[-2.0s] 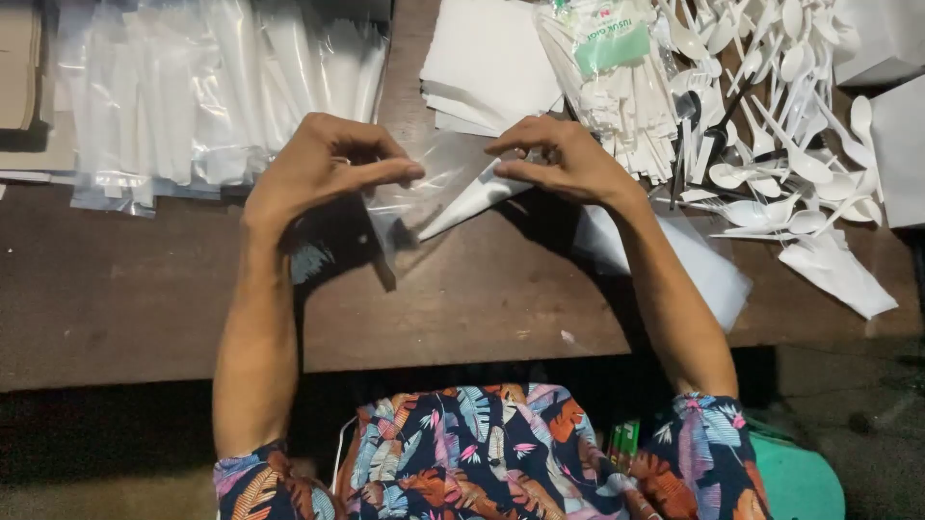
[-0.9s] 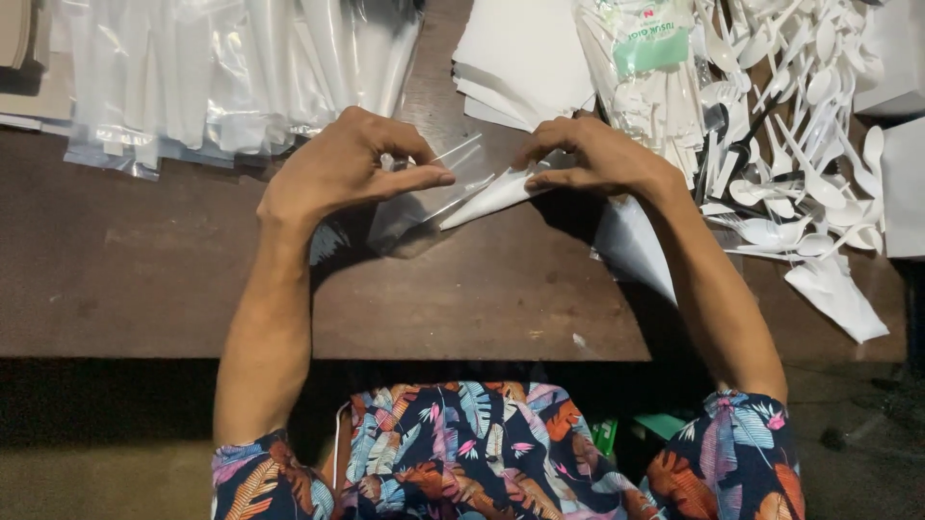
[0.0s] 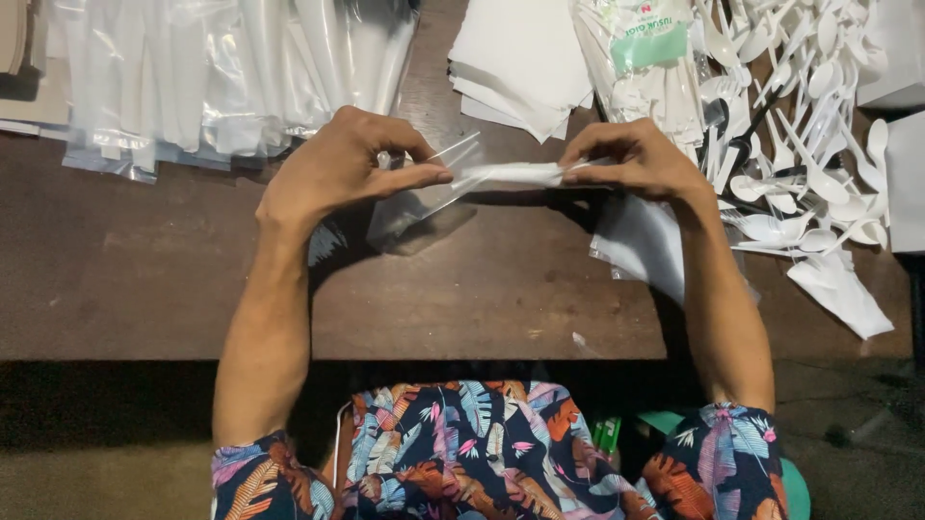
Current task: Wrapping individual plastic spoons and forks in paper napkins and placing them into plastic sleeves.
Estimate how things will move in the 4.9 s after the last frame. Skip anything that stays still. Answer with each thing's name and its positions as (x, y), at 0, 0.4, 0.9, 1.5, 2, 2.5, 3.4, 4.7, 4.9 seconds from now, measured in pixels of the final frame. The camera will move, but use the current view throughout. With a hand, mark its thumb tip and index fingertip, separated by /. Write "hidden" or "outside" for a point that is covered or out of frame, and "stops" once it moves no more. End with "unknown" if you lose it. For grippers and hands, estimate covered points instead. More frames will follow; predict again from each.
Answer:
napkin-wrapped cutlery bundle: (513, 175) (564, 155) (557, 167) (542, 177) (510, 172) (502, 132) (460, 145) (475, 212) (479, 207)
clear plastic sleeve: (422, 196) (437, 196) (442, 190) (442, 187) (468, 194) (487, 141) (457, 147) (472, 211) (478, 206)
left hand: (446, 175)/(439, 176) (447, 182)/(444, 172) (446, 205)/(450, 178) (449, 201)/(448, 169) (473, 206)/(469, 172) (476, 177)/(472, 100) (490, 161)/(474, 94) (475, 224)/(465, 189) (467, 221)/(458, 187)
right hand: (569, 186)/(563, 171) (633, 165)/(623, 143) (626, 172)/(610, 148) (616, 187)/(604, 162) (541, 181)/(513, 124) (562, 126)/(560, 80) (507, 145)/(494, 140) (531, 173)/(535, 187) (540, 167)/(546, 180)

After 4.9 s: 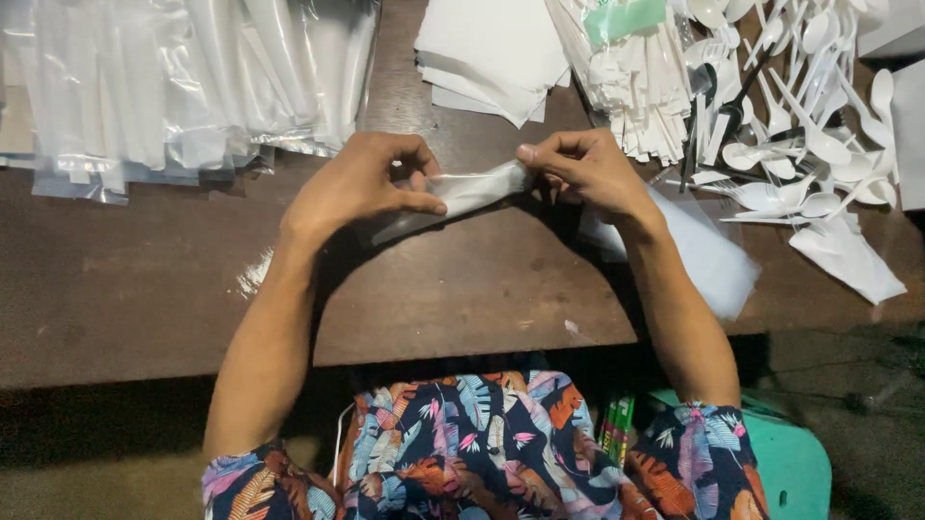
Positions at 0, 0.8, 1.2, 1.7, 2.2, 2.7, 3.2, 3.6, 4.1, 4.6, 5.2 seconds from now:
napkin-wrapped cutlery bundle: (455, 199) (452, 197) (452, 200) (476, 192) (489, 185) (484, 186) (483, 197) (502, 188) (534, 168) (551, 147) (534, 156)
clear plastic sleeve: (454, 198) (452, 195) (452, 199) (476, 189) (489, 182) (481, 183) (471, 195) (485, 193) (524, 163) (540, 142) (526, 154)
paper-wrapped toothpick: hidden (650, 109) (694, 112) (717, 97) (710, 97) (589, 145) (520, 136) (510, 119) hidden hidden hidden
left hand: (444, 215)/(432, 181) (452, 189)/(440, 171) (461, 191)/(447, 171) (496, 167)/(482, 163) (493, 164)/(497, 156) (496, 158)/(500, 160) (500, 160)/(498, 152) (497, 148)/(497, 151) (513, 165)/(521, 143) (522, 198)/(529, 150) (532, 183)/(538, 154)
right hand: (513, 152)/(523, 165) (659, 129)/(670, 122) (686, 118)/(703, 102) (738, 91)/(744, 83) (752, 79)/(765, 81) (624, 134)/(643, 117) (541, 132)/(554, 108) (563, 82)/(557, 50) (555, 94)/(571, 75) (572, 101)/(604, 77) (542, 153)/(578, 96)

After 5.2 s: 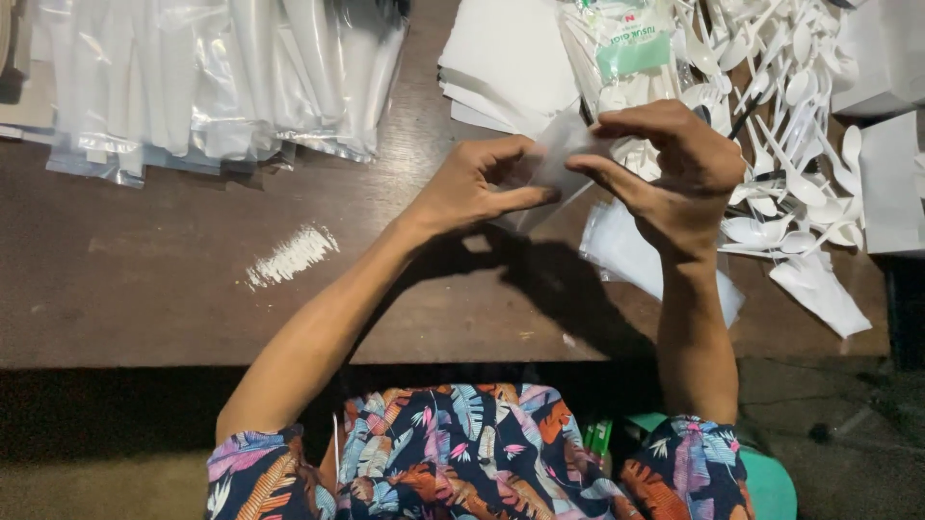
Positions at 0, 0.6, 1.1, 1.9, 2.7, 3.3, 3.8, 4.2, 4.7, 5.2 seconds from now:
napkin-wrapped cutlery bundle: (556, 170) (582, 158) (591, 156) (491, 186) (487, 190) (499, 201) (479, 181) (319, 31) (320, 55) hidden
clear plastic sleeve: (549, 168) (575, 153) (585, 151) (489, 179) (481, 184) (493, 196) (471, 175) (323, 36) (323, 59) hidden
left hand: (550, 196)/(558, 169) (548, 218)/(561, 173) (522, 204)/(542, 183) (442, 169)/(440, 153) (479, 274)/(478, 191) (481, 219)/(462, 169) (462, 218)/(442, 166) (289, 99)/(239, 55) (273, 82)/(236, 77) (463, 103)/(491, 78)
right hand: (566, 167)/(606, 118) (612, 139)/(642, 116) (641, 129)/(686, 85) (562, 174)/(566, 150) (520, 166)/(535, 145) (537, 180)/(558, 161) (519, 134)/(534, 108) outside outside (544, 128)/(545, 102)

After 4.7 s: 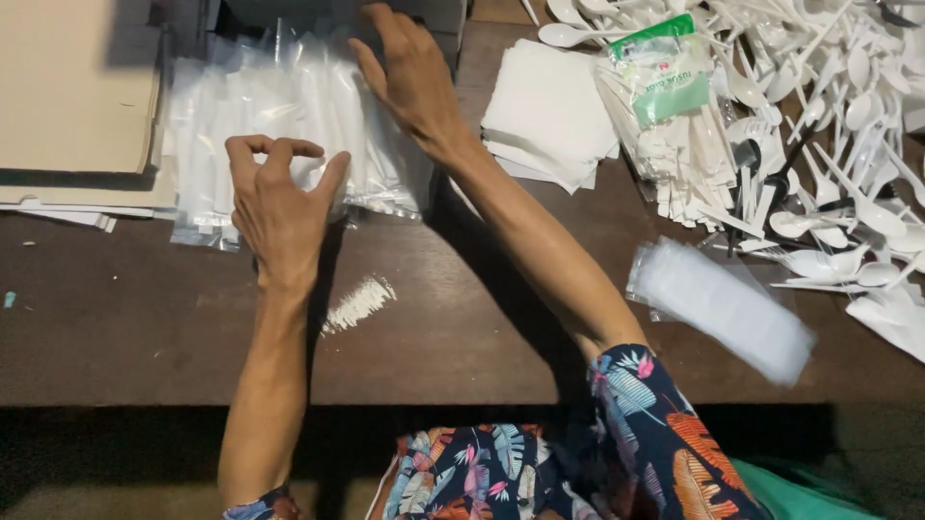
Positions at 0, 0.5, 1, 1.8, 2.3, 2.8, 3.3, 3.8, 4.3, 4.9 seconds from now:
white paper napkin: (549, 104) (549, 104) (561, 113) (574, 210) (552, 271) (559, 285) (567, 294) (557, 286) stops
left hand: (343, 159)/(314, 159) (507, 157)/(533, 133) (512, 140)/(515, 132) (544, 240)/(548, 228) (535, 261)/(539, 226) (536, 299)/(534, 249) (596, 255)/(572, 236) (717, 94)/(736, 82) (718, 100)/(728, 87) (758, 134)/(770, 127)
right hand: (354, 42)/(364, 17) (587, 174)/(586, 150) (596, 162)/(595, 140) (604, 168)/(616, 151) (607, 232)/(609, 214) (583, 247)/(586, 227) (596, 238)/(594, 222) (806, 118)/(812, 115) (876, 167)/(879, 155) outside

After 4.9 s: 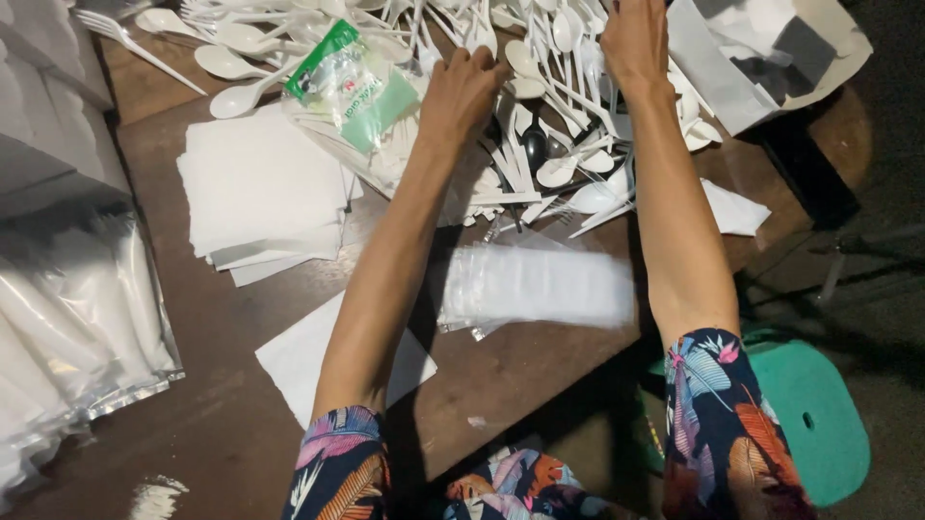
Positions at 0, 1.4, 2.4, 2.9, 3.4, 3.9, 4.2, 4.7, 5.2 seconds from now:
white paper napkin: (318, 361) (318, 361) (318, 361) (318, 361) (318, 361) (318, 361) (318, 361) (337, 374) (313, 410)
white plastic spoon: hidden (290, 246) (375, 307) (347, 323) (306, 337) (331, 362) (330, 372) (333, 367) (285, 371)
white plastic fork: hidden (369, 278) (361, 276) (344, 330) (300, 335) (326, 361) (325, 371) (328, 365) (290, 372)
left hand: (490, 89)/(496, 77) (304, 274)/(285, 248) (341, 309)/(331, 295) (281, 310)/(273, 290) (232, 338)/(244, 321) (275, 357)/(282, 338) (280, 361)/(261, 333) (306, 386)/(283, 365) (300, 393)/(274, 374)
right hand: (638, 22)/(617, 10) (376, 235)/(361, 223) (324, 245)/(330, 220) (302, 304)/(300, 259) (323, 351)/(317, 324) (345, 374)/(341, 349) (375, 294)/(366, 260) (369, 300)/(362, 279) (364, 360)/(340, 333)

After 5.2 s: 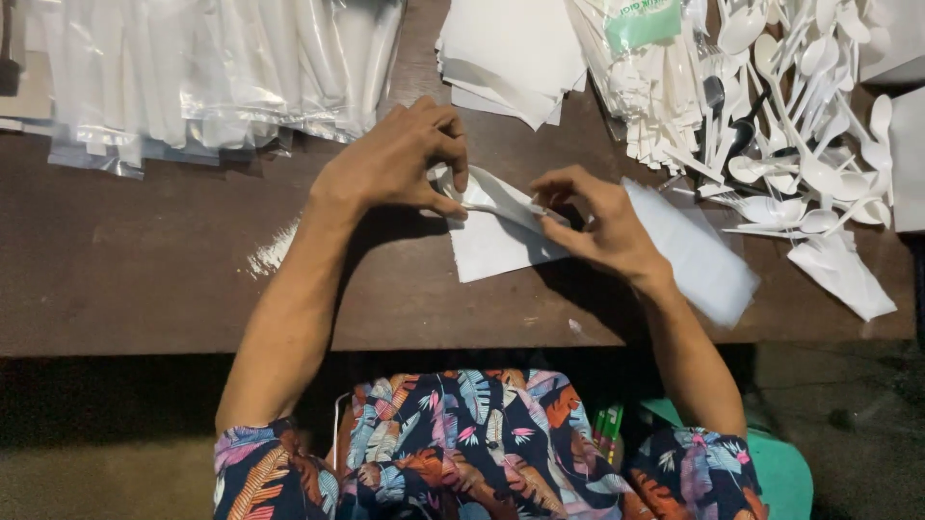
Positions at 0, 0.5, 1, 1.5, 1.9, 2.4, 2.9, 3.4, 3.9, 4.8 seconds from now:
white paper napkin: (503, 228) (496, 237) (500, 236) (507, 230) (519, 132) (533, 132) (521, 135) (522, 129) (498, 110) (515, 153)
white plastic spoon: (460, 195) hidden hidden hidden (519, 61) (521, 59) (498, 79) (467, 87) (440, 74) (506, 113)
white plastic fork: (462, 198) hidden hidden hidden (521, 69) (523, 67) (502, 87) (473, 92) (445, 80) (508, 123)
left hand: (460, 221)/(450, 192) (500, 219)/(497, 172) (500, 219)/(493, 187) (506, 209)/(495, 188) (488, 103)/(465, 54) (515, 132)/(508, 121) (517, 163)/(508, 86) (516, 117)/(494, 116) (500, 98)/(480, 107) (536, 155)/(516, 122)
right hand: (538, 220)/(535, 187) (512, 266)/(507, 251) (515, 229)/(533, 216) (519, 214)/(517, 204) (545, 127)/(542, 132) (542, 130)/(543, 124) (529, 151)/(526, 147) (524, 150)/(514, 152) (528, 146)/(519, 141) (507, 173)/(511, 141)

